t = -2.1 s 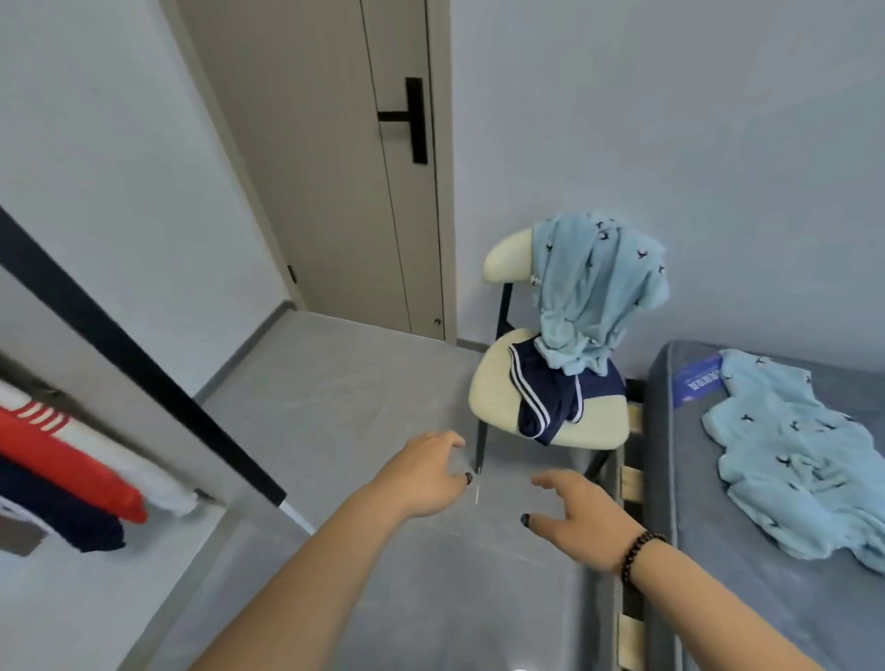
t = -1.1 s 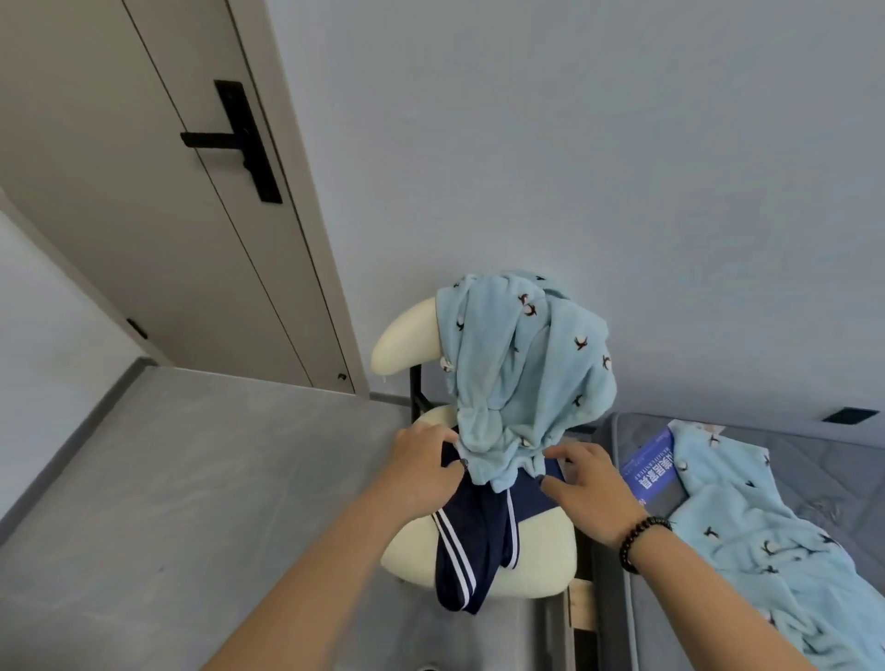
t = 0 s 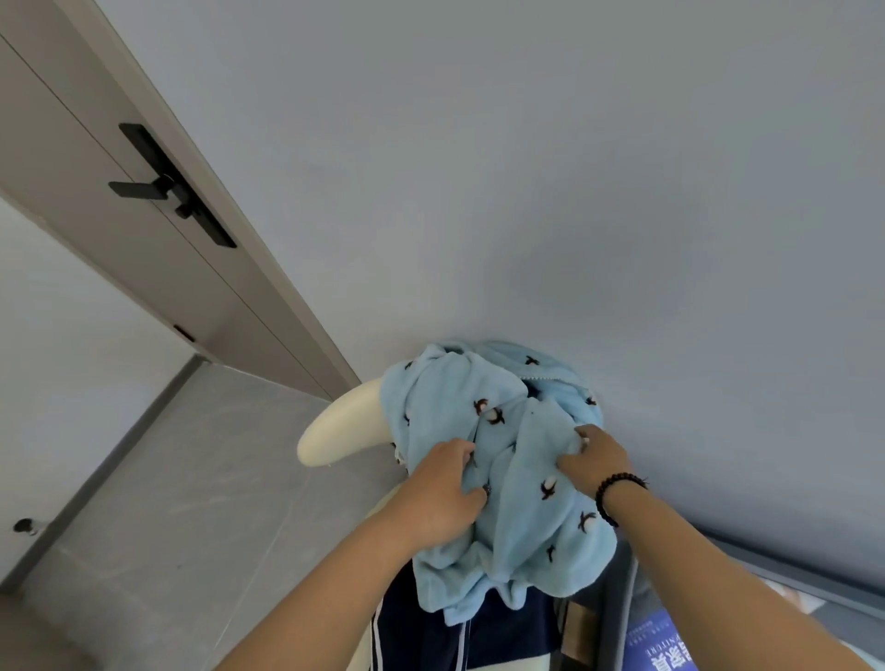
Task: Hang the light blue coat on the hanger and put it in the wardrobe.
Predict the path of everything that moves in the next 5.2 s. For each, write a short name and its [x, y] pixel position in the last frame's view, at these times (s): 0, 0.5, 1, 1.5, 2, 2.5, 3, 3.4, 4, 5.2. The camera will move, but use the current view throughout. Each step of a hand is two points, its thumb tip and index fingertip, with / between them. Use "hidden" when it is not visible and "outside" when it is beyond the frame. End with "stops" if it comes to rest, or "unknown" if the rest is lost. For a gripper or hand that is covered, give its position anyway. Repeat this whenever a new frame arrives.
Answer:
light blue fleece coat: [501, 470] [511, 465] [478, 452] [433, 499] [327, 585] outside outside outside outside outside
left hand: [485, 481]/[478, 445] [465, 402]/[474, 360] [360, 484]/[381, 453] [316, 525]/[288, 483] [195, 561]/[197, 548] unknown
right hand: [561, 460]/[572, 430] [534, 518]/[515, 498] [503, 378]/[501, 326] [317, 406]/[345, 400] outside unknown

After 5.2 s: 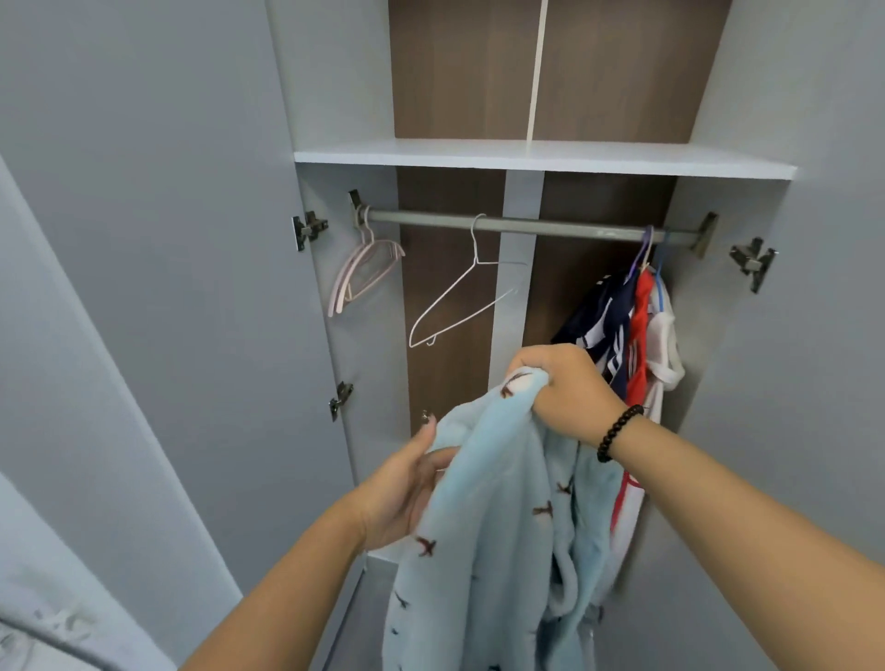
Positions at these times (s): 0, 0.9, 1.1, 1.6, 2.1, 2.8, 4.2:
light blue fleece coat: [498, 526] [455, 405] [437, 399] [425, 371] [365, 356] [351, 369] [403, 439]
white wire hanger: [470, 291] [470, 291] [470, 291] [470, 291] [467, 290] [510, 303] [506, 422]
left hand: [449, 428]/[492, 456] [409, 367]/[400, 358] [386, 355]/[371, 356] [355, 330]/[356, 329] [366, 311]/[364, 305] [360, 319]/[351, 318] [423, 332]/[421, 323]
right hand: [519, 386]/[505, 396] [519, 331]/[503, 322] [519, 327]/[499, 322] [458, 341]/[449, 332] [456, 265]/[453, 264] [500, 260]/[485, 255] [501, 381]/[524, 401]

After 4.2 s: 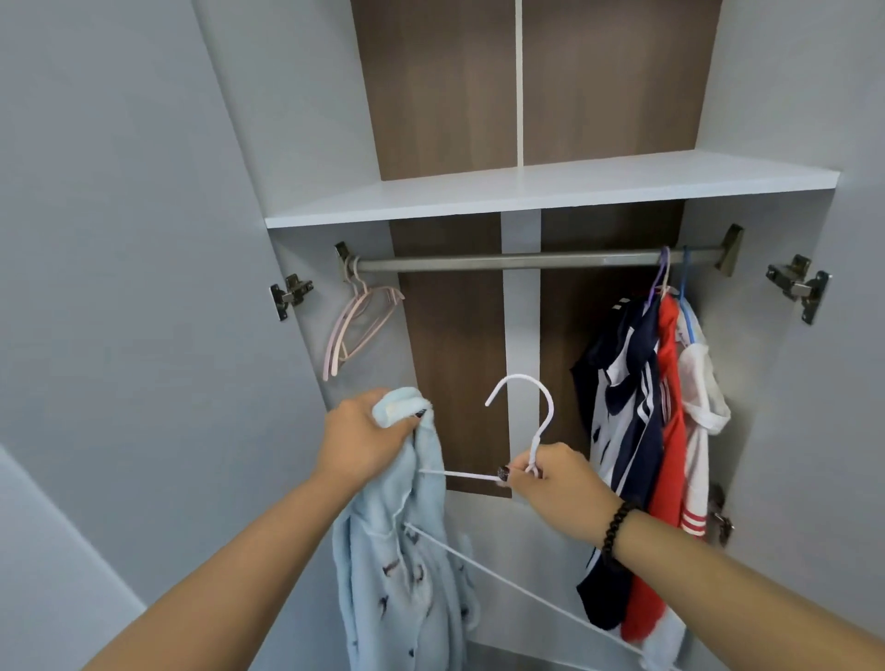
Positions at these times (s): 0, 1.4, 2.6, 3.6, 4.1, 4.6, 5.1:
light blue fleece coat: [398, 553] [398, 539] [377, 527] [449, 526] [478, 484] [483, 405] [485, 381]
white wire hanger: [523, 512] [495, 382] [369, 430] [447, 430] [479, 401] [499, 335] [525, 313]
left hand: [414, 413]/[410, 404] [417, 359]/[415, 355] [295, 420]/[288, 426] [367, 420]/[356, 424] [421, 401]/[406, 414] [464, 355]/[459, 356] [482, 316]/[477, 319]
right hand: [510, 468]/[539, 497] [477, 539]/[492, 491] [544, 465]/[543, 455] [625, 406]/[604, 400] [582, 380]/[579, 385] [508, 331]/[509, 338] [532, 319]/[534, 315]

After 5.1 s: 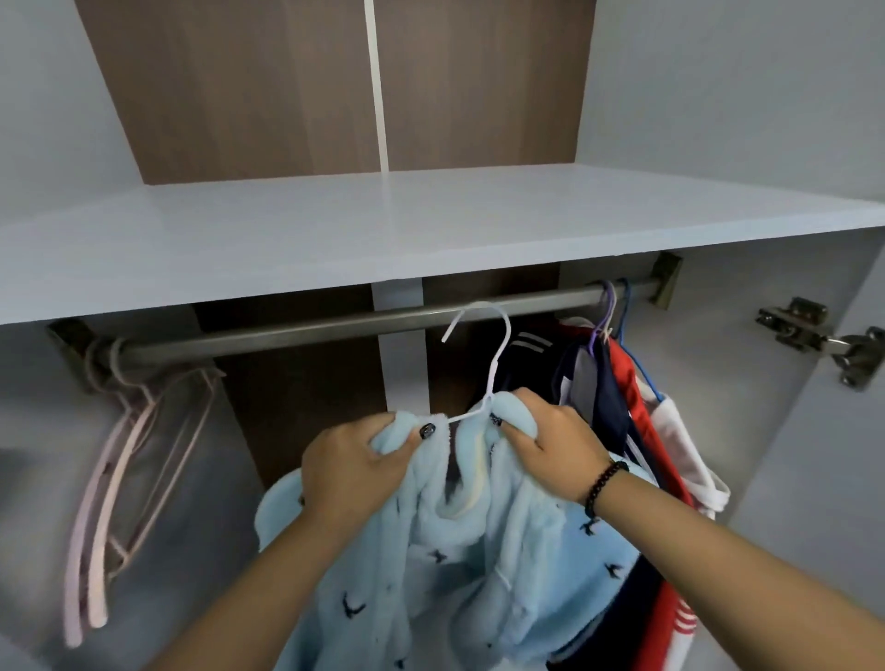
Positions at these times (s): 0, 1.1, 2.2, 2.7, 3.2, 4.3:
light blue fleece coat: [456, 553] [549, 487] [517, 480] [497, 503] [512, 483] [500, 493]
white wire hanger: [484, 408] [531, 355] [520, 356] stops
left hand: [421, 429]/[407, 431] [492, 487]/[519, 454] [489, 509]/[483, 513] [434, 494]/[428, 445] [435, 465]/[444, 440] [468, 502]/[480, 489]
right hand: [501, 419]/[498, 409] [543, 364]/[546, 372] [499, 502]/[498, 479] [504, 482]/[514, 488] [493, 478]/[512, 489] [503, 489]/[506, 504]

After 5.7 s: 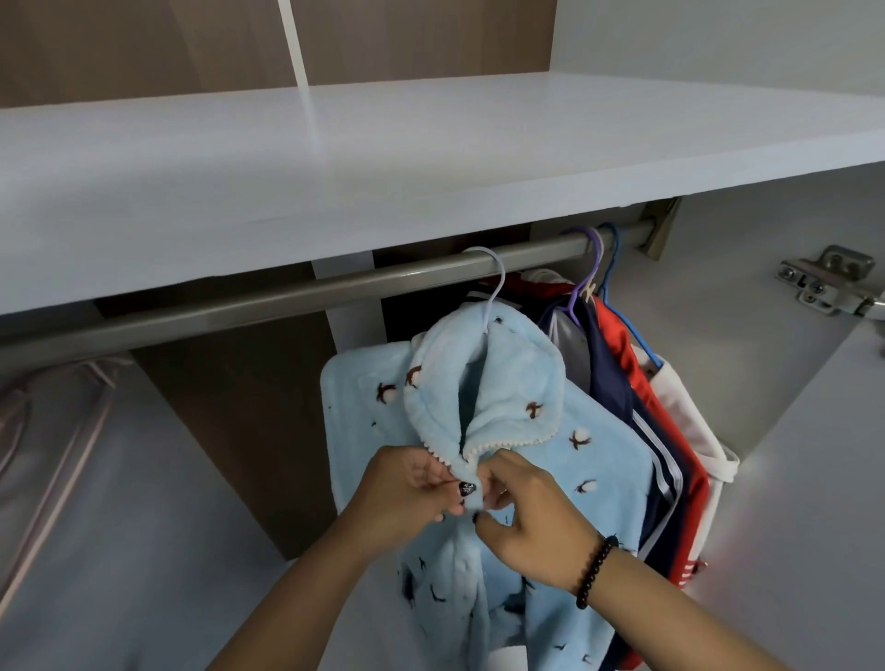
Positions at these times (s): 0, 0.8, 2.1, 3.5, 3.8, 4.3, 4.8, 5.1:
light blue fleece coat: [484, 484] [489, 475] [486, 484] [510, 487] [505, 488] [507, 472] [554, 482] [540, 471]
white wire hanger: [487, 315] [487, 315] [487, 315] [480, 343] [486, 314] [500, 327] [545, 306] [543, 300]
left hand: [460, 491]/[460, 488] [485, 455]/[483, 457] [469, 479]/[477, 488] [438, 308]/[439, 326] [471, 363]/[470, 321] [450, 320]/[448, 299] [512, 340]/[503, 308] [488, 370]/[475, 323]
right hand: [481, 510]/[487, 501] [488, 479]/[500, 485] [493, 498]/[499, 505] [502, 316]/[509, 332] [503, 366]/[510, 353] [541, 373]/[546, 359] [580, 364]/[572, 331] [545, 385]/[568, 341]

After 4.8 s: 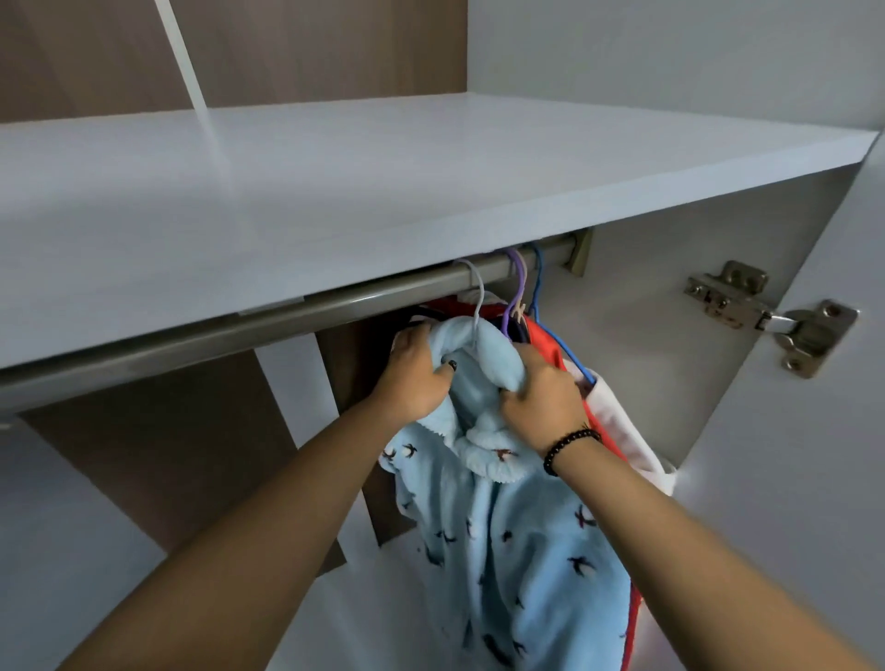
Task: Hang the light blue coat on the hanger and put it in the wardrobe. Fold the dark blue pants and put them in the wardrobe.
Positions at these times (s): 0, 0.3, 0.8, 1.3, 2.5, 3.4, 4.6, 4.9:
light blue fleece coat: [505, 505] [489, 496] [472, 512] [472, 512] [472, 512] hidden hidden hidden
left hand: [445, 365]/[436, 332] [419, 402]/[405, 352] [462, 548]/[460, 484] outside unknown
right hand: [513, 388]/[503, 354] [478, 414]/[499, 365] [534, 573]/[556, 495] outside unknown

